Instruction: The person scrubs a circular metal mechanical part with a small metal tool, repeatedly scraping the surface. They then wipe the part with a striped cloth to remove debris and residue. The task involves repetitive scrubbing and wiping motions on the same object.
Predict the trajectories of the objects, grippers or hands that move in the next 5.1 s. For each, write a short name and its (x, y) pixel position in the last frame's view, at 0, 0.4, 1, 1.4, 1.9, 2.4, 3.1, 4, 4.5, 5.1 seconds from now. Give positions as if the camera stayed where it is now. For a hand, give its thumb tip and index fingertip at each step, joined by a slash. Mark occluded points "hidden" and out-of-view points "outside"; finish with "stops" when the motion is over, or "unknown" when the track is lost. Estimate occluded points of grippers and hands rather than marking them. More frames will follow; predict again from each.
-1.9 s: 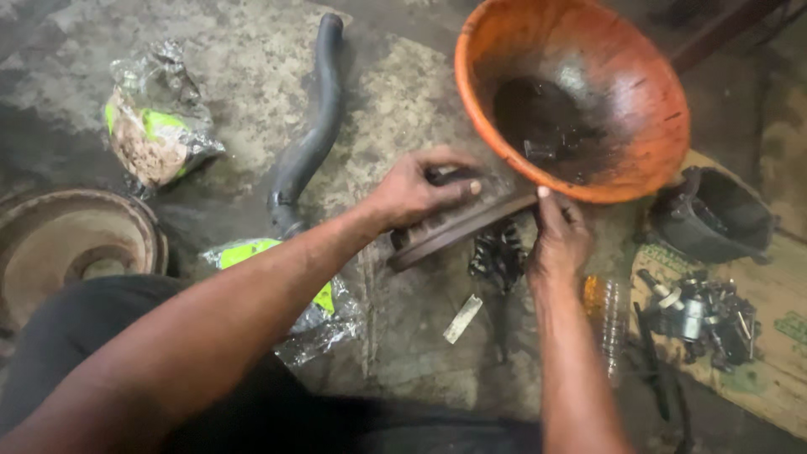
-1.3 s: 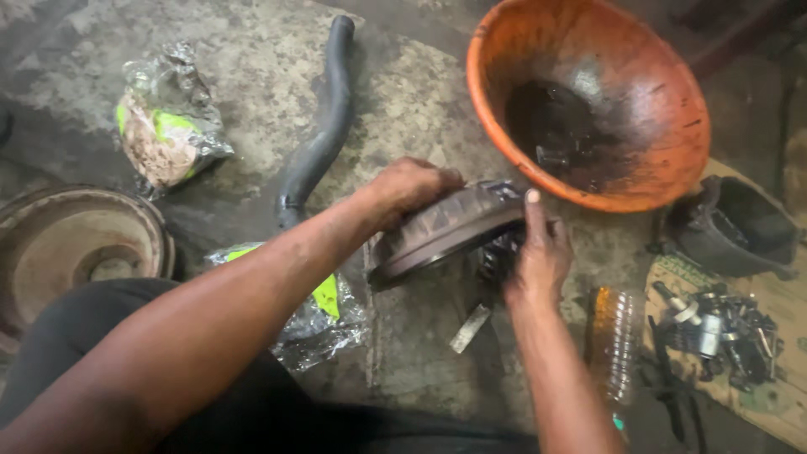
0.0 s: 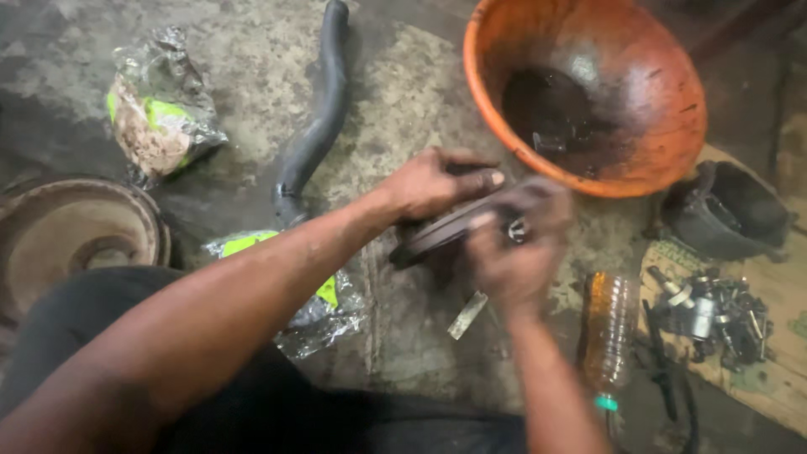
right hand: (484, 224)/(499, 212) (478, 230)/(495, 221) (547, 189)/(546, 182) (544, 195)/(548, 185) (487, 228)/(503, 214) (496, 215)/(514, 201) (486, 232)/(498, 227) (510, 198)/(529, 190) (554, 186)/(545, 180) (474, 228)/(492, 222)

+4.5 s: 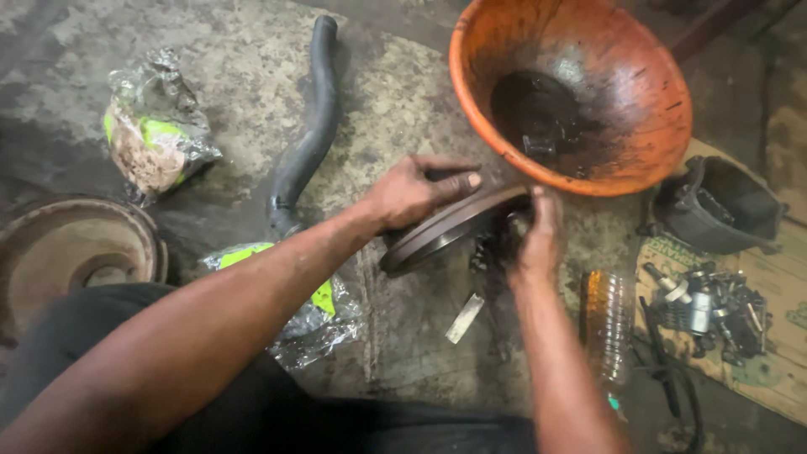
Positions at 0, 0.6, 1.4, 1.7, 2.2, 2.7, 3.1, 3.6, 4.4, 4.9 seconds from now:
small dark scraping tool: hidden hidden hidden hidden (543, 222) (513, 230) (548, 216) (549, 223) (541, 205) (522, 195)
left hand: (477, 183)/(472, 170) (476, 177)/(474, 167) (468, 183)/(473, 170) (466, 186)/(467, 173) (458, 159)/(461, 162) (458, 163)/(457, 163) (462, 190)/(473, 177) (460, 173)/(468, 166) (466, 184)/(473, 173) (471, 182)/(475, 173)
right hand: (541, 183)/(532, 177) (461, 228)/(479, 221) (474, 215)/(493, 205) (530, 199)/(529, 194) (523, 213)/(529, 208) (487, 223)/(496, 206) (538, 221)/(548, 200) (552, 214)/(559, 203) (523, 202)/(521, 194) (499, 202)/(507, 190)

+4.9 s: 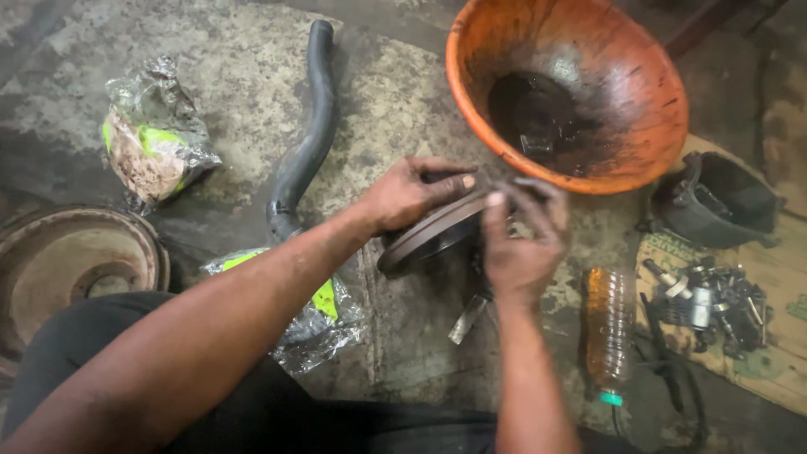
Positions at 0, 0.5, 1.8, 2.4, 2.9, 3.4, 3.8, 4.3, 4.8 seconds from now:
round metal drum: (444, 227) (445, 226) (432, 230) (443, 228) (427, 237) (446, 229) (446, 230) (443, 228) (428, 240)
striped cloth: (480, 265) (480, 265) (480, 265) (480, 265) (480, 265) (480, 265) (480, 265) (495, 259) (461, 207)
left hand: (469, 183)/(473, 174) (469, 188)/(469, 174) (468, 178)/(470, 172) (476, 191)/(475, 180) (471, 185)/(473, 177) (473, 191)/(474, 179) (479, 195)/(483, 183) (464, 187)/(468, 175) (464, 205)/(469, 194)
right hand: (496, 203)/(504, 191) (531, 191)/(529, 191) (459, 225)/(471, 215) (510, 205)/(519, 205) (458, 243)/(474, 234) (499, 206)/(515, 203) (531, 207)/(533, 207) (495, 270)/(512, 244) (453, 244)/(477, 209)

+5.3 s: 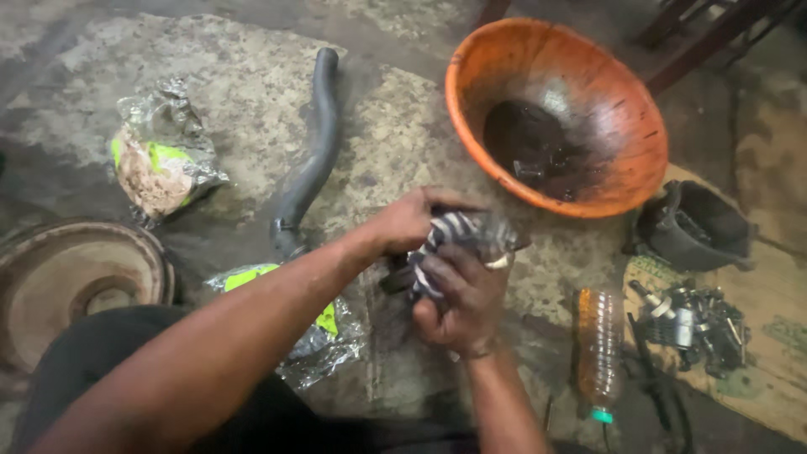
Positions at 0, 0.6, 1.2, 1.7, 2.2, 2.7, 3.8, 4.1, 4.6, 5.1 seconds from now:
round metal drum: (441, 259) (448, 252) (439, 259) (449, 250) (447, 247) (444, 231) (458, 250) (459, 248) (451, 245) (450, 248)
striped cloth: (456, 248) (421, 261) (450, 250) (517, 251) (520, 232) (454, 304) stops
small dark scraping tool: hidden (544, 329) (544, 329) (548, 314) (550, 304) (552, 296) (537, 240) (535, 238) (525, 229) (527, 241)
left hand: (466, 234)/(485, 209) (464, 224)/(477, 204) (462, 240)/(479, 210) (461, 225)/(474, 208) (459, 216)/(473, 199) (445, 181)/(452, 178) (471, 228)/(483, 209) (467, 222)/(479, 207) stops
right hand: (419, 293)/(430, 266) (429, 274)/(441, 249) (419, 282)/(435, 271) (513, 236)/(516, 235) (505, 238)/(513, 227) (522, 302)/(532, 286) (537, 246)/(536, 227) (542, 239)/(534, 215) (536, 245)/(526, 225) (531, 243)/(529, 219)

